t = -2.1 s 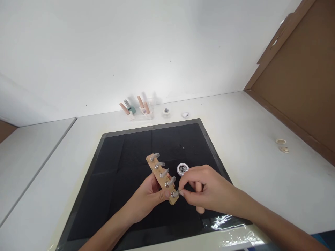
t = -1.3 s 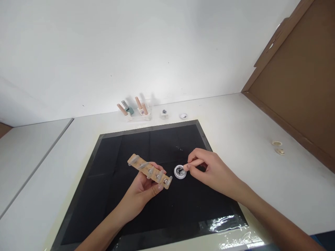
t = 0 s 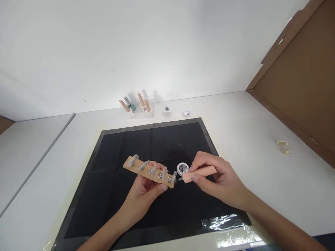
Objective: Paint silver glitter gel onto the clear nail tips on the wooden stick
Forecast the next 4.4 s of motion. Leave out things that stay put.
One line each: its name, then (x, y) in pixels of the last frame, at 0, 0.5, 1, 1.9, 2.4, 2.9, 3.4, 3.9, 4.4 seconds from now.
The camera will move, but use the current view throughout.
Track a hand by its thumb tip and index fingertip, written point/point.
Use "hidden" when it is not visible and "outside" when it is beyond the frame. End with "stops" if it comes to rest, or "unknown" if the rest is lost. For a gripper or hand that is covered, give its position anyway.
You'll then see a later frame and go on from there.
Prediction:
wooden stick with clear nail tips: (149, 172) (150, 174) (150, 180) (151, 188) (152, 190) (151, 192) (151, 192) (150, 191) (147, 179)
peach-handled nail brush: (198, 174) (201, 176) (198, 179) (199, 181) (197, 178) (202, 170) (201, 179) (204, 171) (203, 169)
left hand: (168, 183)/(162, 172) (168, 185)/(163, 174) (165, 187)/(166, 174) (162, 190)/(168, 180) (162, 189)/(169, 180) (163, 190)/(170, 183) (162, 191)/(169, 184) (161, 190)/(167, 182) (164, 186)/(164, 174)
right hand: (192, 175)/(192, 177) (193, 177)/(195, 180) (192, 180)/(197, 186) (192, 181)/(196, 188) (191, 179)/(196, 185) (194, 170)/(197, 177) (194, 177)/(199, 184) (196, 173)/(198, 179) (199, 171)/(192, 164)

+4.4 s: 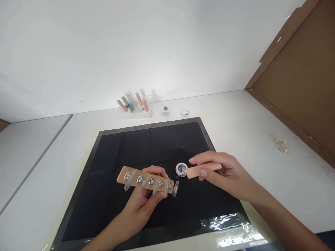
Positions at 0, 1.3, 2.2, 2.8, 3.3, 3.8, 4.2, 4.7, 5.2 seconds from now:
wooden stick with clear nail tips: (146, 181) (147, 189) (153, 179) (154, 175) (154, 175) (154, 175) (155, 176) stops
peach-handled nail brush: (202, 169) (203, 172) (205, 177) (198, 165) (193, 164) (194, 164) (204, 171) (200, 183) (196, 187)
left hand: (163, 187)/(163, 175) (159, 190)/(165, 186) (166, 193)/(165, 175) (162, 186)/(165, 169) (162, 185)/(165, 169) (162, 185)/(165, 169) (162, 186)/(165, 170) stops
right hand: (198, 171)/(191, 165) (202, 176)/(198, 180) (201, 181)/(199, 182) (194, 168)/(196, 173) (190, 167)/(190, 172) (188, 167)/(189, 171) (199, 174)/(198, 175) (196, 186)/(192, 190) (194, 187)/(191, 195)

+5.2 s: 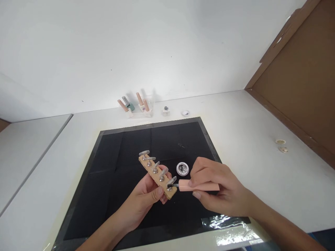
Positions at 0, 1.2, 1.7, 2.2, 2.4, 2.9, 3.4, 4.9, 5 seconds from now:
wooden stick with clear nail tips: (158, 176) (158, 177) (158, 177) (158, 177) (158, 177) (158, 176) (156, 175) (154, 185) (154, 185)
peach-handled nail brush: (197, 185) (199, 179) (205, 182) (205, 177) (201, 181) (206, 181) (201, 183) (199, 183) (201, 173)
left hand: (165, 187)/(168, 170) (165, 187)/(169, 170) (165, 186)/(169, 170) (165, 188)/(168, 171) (165, 188)/(169, 171) (168, 189)/(169, 171) (170, 188)/(168, 171) (165, 190)/(172, 181) (165, 190)/(172, 181)
right hand: (195, 186)/(193, 193) (197, 181)/(195, 185) (201, 181)/(199, 187) (200, 177)/(200, 185) (200, 179)/(198, 189) (202, 180)/(202, 188) (201, 184)/(199, 192) (200, 186)/(196, 193) (199, 178)/(197, 184)

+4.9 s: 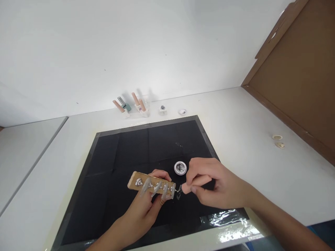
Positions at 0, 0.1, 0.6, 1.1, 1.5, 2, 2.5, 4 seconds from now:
wooden stick with clear nail tips: (152, 185) (151, 186) (151, 184) (152, 174) (153, 172) (150, 175) (146, 177) (144, 186)
peach-handled nail brush: (196, 183) (198, 172) (199, 180) (191, 178) (188, 171) (194, 159) (190, 173) (202, 144)
left hand: (163, 191)/(170, 181) (163, 191)/(169, 181) (163, 190)/(168, 180) (165, 183)/(163, 167) (165, 179)/(165, 166) (164, 180)/(165, 166) (165, 182)/(164, 165) (166, 192)/(160, 178)
right hand: (197, 186)/(193, 192) (196, 177)/(194, 184) (197, 182)/(196, 189) (189, 181)/(186, 183) (187, 170)/(185, 173) (189, 160)/(189, 163) (188, 173)/(186, 175) (200, 149)/(194, 142)

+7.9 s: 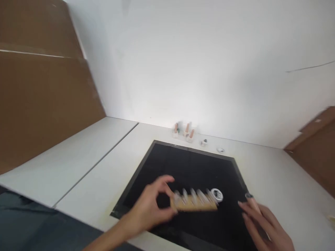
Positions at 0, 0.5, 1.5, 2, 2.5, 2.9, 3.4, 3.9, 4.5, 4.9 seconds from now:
wooden stick with clear nail tips: (194, 204) (258, 243) (240, 219) stops
peach-handled nail brush: (255, 208) (264, 190) (258, 169) (252, 178) (257, 191) (253, 194) (252, 193) (250, 194) (246, 194) (243, 195)
white jar of silver glitter gel: (217, 195) (217, 195) (217, 195) (220, 190) (222, 191) (223, 189) (225, 191) (225, 192) (227, 193) (225, 190)
left hand: (171, 207)/(172, 179) (223, 235)/(229, 212) (212, 197)/(215, 185) (217, 196)/(217, 189) (225, 199)/(217, 188) (229, 199)/(220, 185) (227, 197)/(224, 188) (228, 198)/(222, 191) (230, 201)/(223, 191) (229, 201)/(222, 189)
right hand: (244, 220)/(236, 208) (264, 199)/(250, 191) (259, 170)/(249, 162) (251, 178)/(246, 179) (259, 192)/(251, 188) (253, 197)/(246, 189) (250, 195)/(250, 192) (247, 196)/(251, 197) (244, 196)/(251, 199) (240, 196)/(252, 199)

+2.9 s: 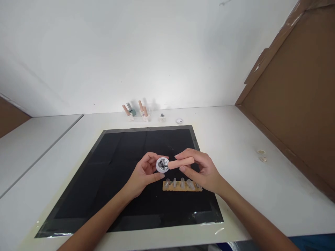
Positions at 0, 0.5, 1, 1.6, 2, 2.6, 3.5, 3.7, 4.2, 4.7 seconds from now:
peach-handled nail brush: (180, 163) (181, 161) (181, 163) (181, 163) (179, 165) (180, 163) (186, 154) (185, 157) (179, 153) (177, 156)
white jar of silver glitter gel: (162, 165) (164, 167) (164, 167) (166, 167) (165, 165) (166, 167) (164, 168) (164, 168) (166, 172) (167, 175)
left hand: (165, 174)/(159, 162) (162, 173)/(165, 163) (163, 174)/(163, 167) (165, 176)/(163, 167) (166, 176)/(161, 165) (165, 173)/(165, 162) (157, 169)/(165, 168) (157, 169)/(166, 167) (160, 170)/(168, 172) (163, 172)/(167, 176)
right hand: (180, 166)/(174, 161) (180, 165)/(179, 162) (178, 166)/(181, 166) (180, 165)/(186, 166) (175, 167)/(186, 166) (181, 166)/(182, 164) (185, 156)/(186, 156) (184, 160)/(184, 158) (176, 158)/(172, 153) (173, 166)/(169, 156)

